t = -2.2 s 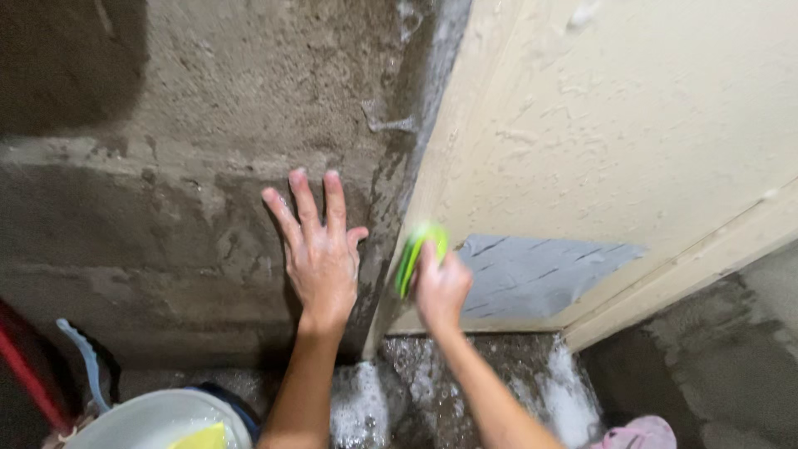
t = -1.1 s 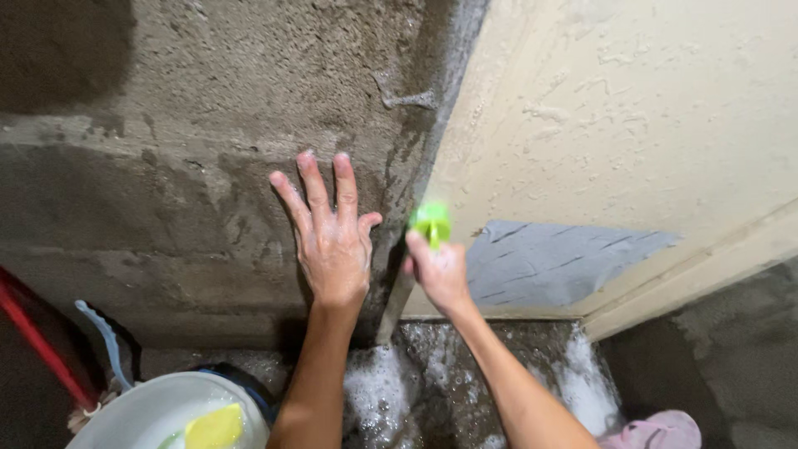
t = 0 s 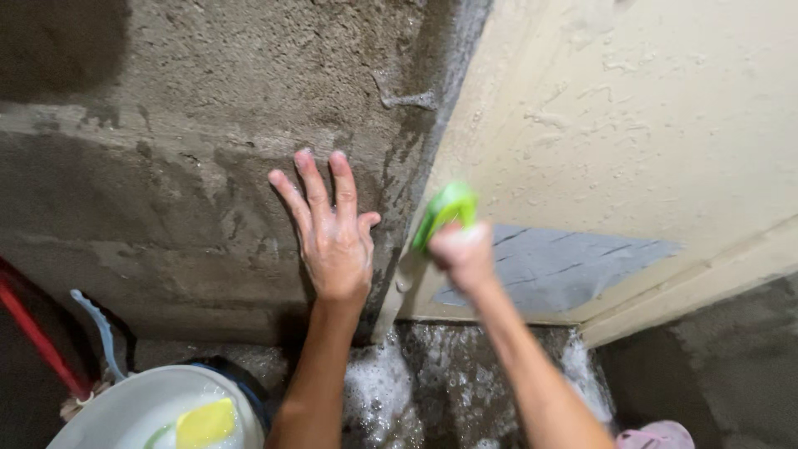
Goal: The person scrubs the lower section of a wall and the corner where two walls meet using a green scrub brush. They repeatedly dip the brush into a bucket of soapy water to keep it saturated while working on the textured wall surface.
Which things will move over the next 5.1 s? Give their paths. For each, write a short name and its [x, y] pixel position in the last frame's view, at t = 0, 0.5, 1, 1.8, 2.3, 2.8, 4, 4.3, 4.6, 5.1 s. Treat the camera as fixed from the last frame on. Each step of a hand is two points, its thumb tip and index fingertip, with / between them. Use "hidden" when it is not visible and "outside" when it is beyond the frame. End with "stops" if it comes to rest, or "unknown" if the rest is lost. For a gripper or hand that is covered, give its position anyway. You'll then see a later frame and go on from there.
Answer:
green scrub brush: [446, 213] [437, 238] [432, 213] [410, 260] [413, 292] [413, 289] [403, 298] [427, 292] [436, 345] [408, 332]
left hand: [377, 215]/[342, 157] [376, 214]/[342, 157] [381, 215]/[344, 162] [378, 212]/[347, 162] [388, 213]/[348, 167] [388, 214]/[347, 168] [386, 211]/[348, 169] [418, 302]/[418, 306] [431, 337]/[420, 352] [418, 339]/[411, 334]
right hand: [434, 239]/[443, 240] [419, 254]/[426, 259] [412, 241]/[418, 246] [397, 290]/[408, 291] [405, 312]/[402, 301] [406, 315]/[404, 299] [384, 317]/[385, 318] [437, 292]/[401, 304] [439, 337]/[419, 347] [432, 368]/[419, 360]

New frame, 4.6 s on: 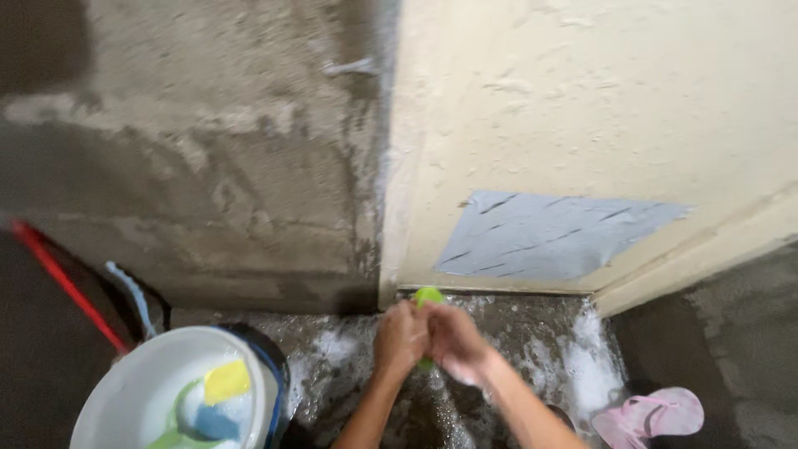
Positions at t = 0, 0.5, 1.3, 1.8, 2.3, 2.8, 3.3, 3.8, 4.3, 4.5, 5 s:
green scrub brush: [426, 312] [402, 300] [387, 279] [377, 282] [375, 283] [421, 209] [397, 204] [405, 210] [413, 221] [414, 217] [409, 213]
left hand: [424, 304]/[415, 319] [412, 306]/[407, 303] [416, 291]/[408, 295] [388, 307]/[384, 311] [382, 305]/[384, 303] [446, 222]/[442, 211] [424, 207]/[421, 207] [424, 222]/[423, 219] [427, 227]/[428, 228] [425, 223]/[428, 221] [423, 219]/[426, 227]
right hand: [424, 303]/[406, 313] [423, 333]/[412, 326] [479, 302]/[473, 295] [492, 299]/[487, 291] [486, 292]/[482, 284] [481, 287]/[479, 274] [482, 292]/[479, 279] [478, 292]/[476, 280] [474, 298]/[469, 284] [473, 295]/[470, 283] [473, 291]/[471, 281]

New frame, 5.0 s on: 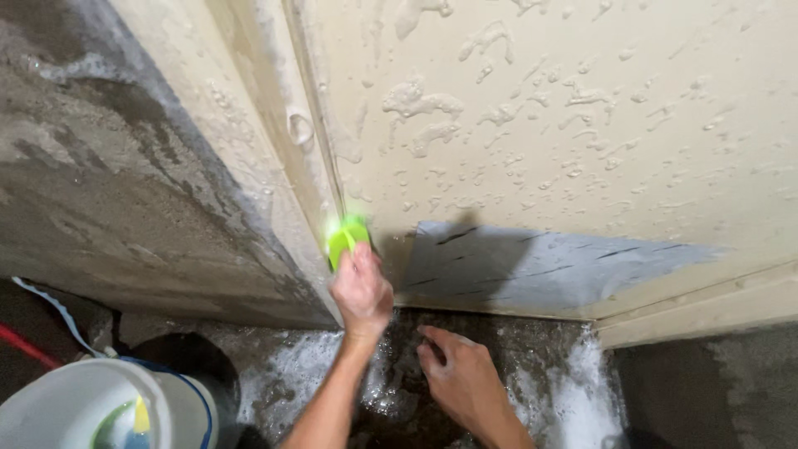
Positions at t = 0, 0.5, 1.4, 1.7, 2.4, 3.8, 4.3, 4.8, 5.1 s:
green scrub brush: [348, 241] [352, 240] [364, 258] [362, 251] [367, 257] [368, 264] [364, 233] [371, 237] [370, 243]
left hand: [362, 251]/[372, 258] [365, 263]/[375, 252] [324, 260]/[278, 221] stops
right hand: [422, 346]/[425, 328] [367, 286]/[379, 259] [369, 266]/[368, 260] [365, 256]/[369, 266] [371, 264]/[370, 284] [371, 278]/[370, 267] [352, 252]/[361, 257] [358, 256]/[373, 256] [359, 254]/[372, 257]

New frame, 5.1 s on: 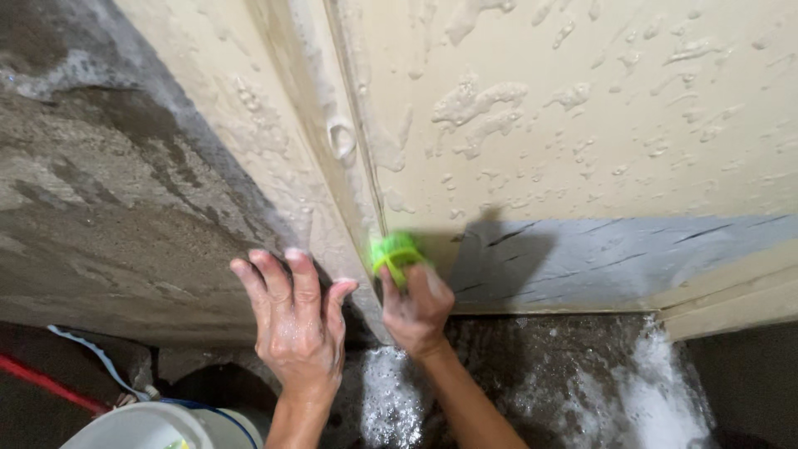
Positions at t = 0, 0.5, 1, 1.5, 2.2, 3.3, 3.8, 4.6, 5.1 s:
green scrub brush: [395, 257] [390, 220] [399, 231] [395, 264] [377, 163] [372, 58] outside outside [328, 3]
left hand: [351, 281]/[298, 249] [349, 284]/[294, 253] [346, 285]/[292, 254] [337, 290]/[283, 261] [325, 296]/[283, 271] [296, 299]/[256, 272] [183, 152]/outside [168, 121]/outside unknown
right hand: [384, 270]/[398, 272] [389, 242]/[401, 243] [389, 240]/[403, 263] [380, 262]/[397, 281] [370, 182]/[380, 203] [366, 75]/[381, 123] outside outside/[310, 69] outside/[348, 72]

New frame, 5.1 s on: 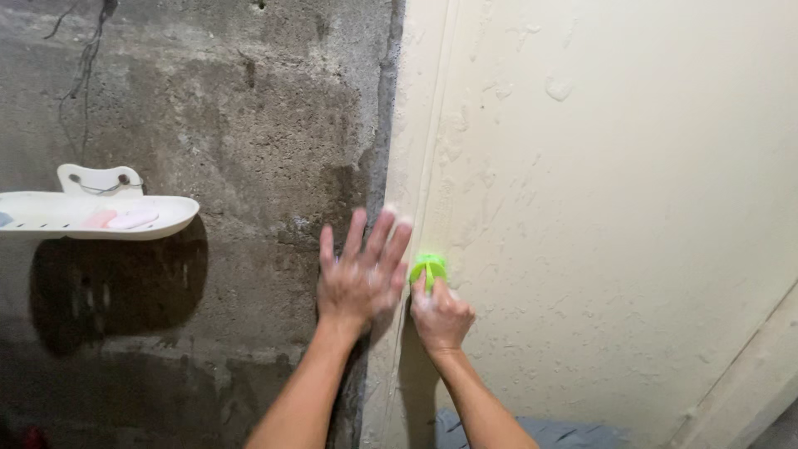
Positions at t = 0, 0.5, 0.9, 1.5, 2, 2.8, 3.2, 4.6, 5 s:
green scrub brush: [429, 272] [438, 219] [440, 231] [432, 266] [424, 339] [428, 335] [425, 386] [423, 443] outside
left hand: [400, 259]/[404, 222] [401, 248]/[404, 210] [401, 252]/[398, 214] [396, 258]/[387, 221] [398, 297]/[386, 262] [402, 361]/[387, 331] [395, 381]/[381, 353] stops
right hand: [423, 270]/[430, 288] [435, 219]/[437, 232] [439, 237]/[442, 247] [433, 268]/[439, 275] [426, 335]/[427, 331] [432, 336]/[437, 349] [424, 385]/[433, 395] [424, 440]/outside outside

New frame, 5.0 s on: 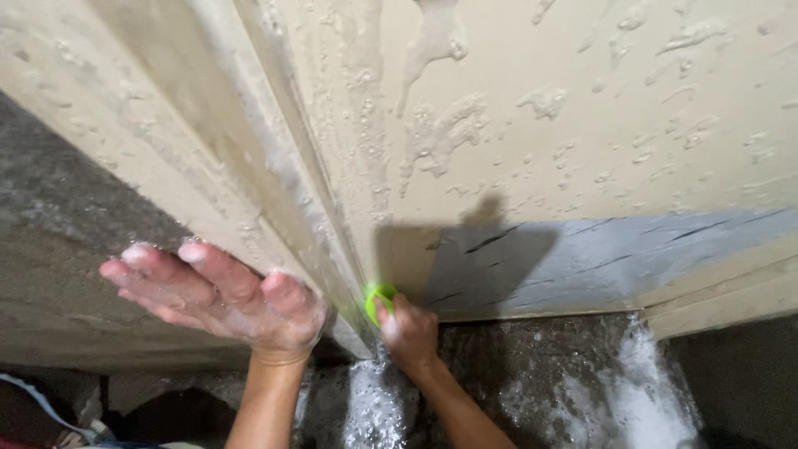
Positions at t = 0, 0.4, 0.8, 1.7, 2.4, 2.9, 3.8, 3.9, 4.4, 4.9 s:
green scrub brush: [380, 303] [390, 312] [388, 314] [409, 386] [375, 392] [252, 433] [272, 426] [279, 418] [380, 345] [419, 368]
yellow sponge: hidden hidden hidden outside outside outside outside outside outside [348, 310]
left hand: [267, 277]/[187, 243] [276, 274]/[201, 244] [280, 272]/[210, 254] [402, 425]/[392, 384] [344, 414]/[349, 404] outside outside/[172, 446] outside [346, 422]/[346, 336] [397, 262]/[399, 224]
right hand: [378, 299]/[393, 308] [386, 307]/[400, 315] [388, 313]/[401, 308] [418, 380]/[400, 385] [368, 375]/[366, 381] [238, 411]/[246, 415] [261, 401]/[266, 403] [272, 397]/[279, 398] [385, 331]/[374, 324] [432, 329]/[432, 328]

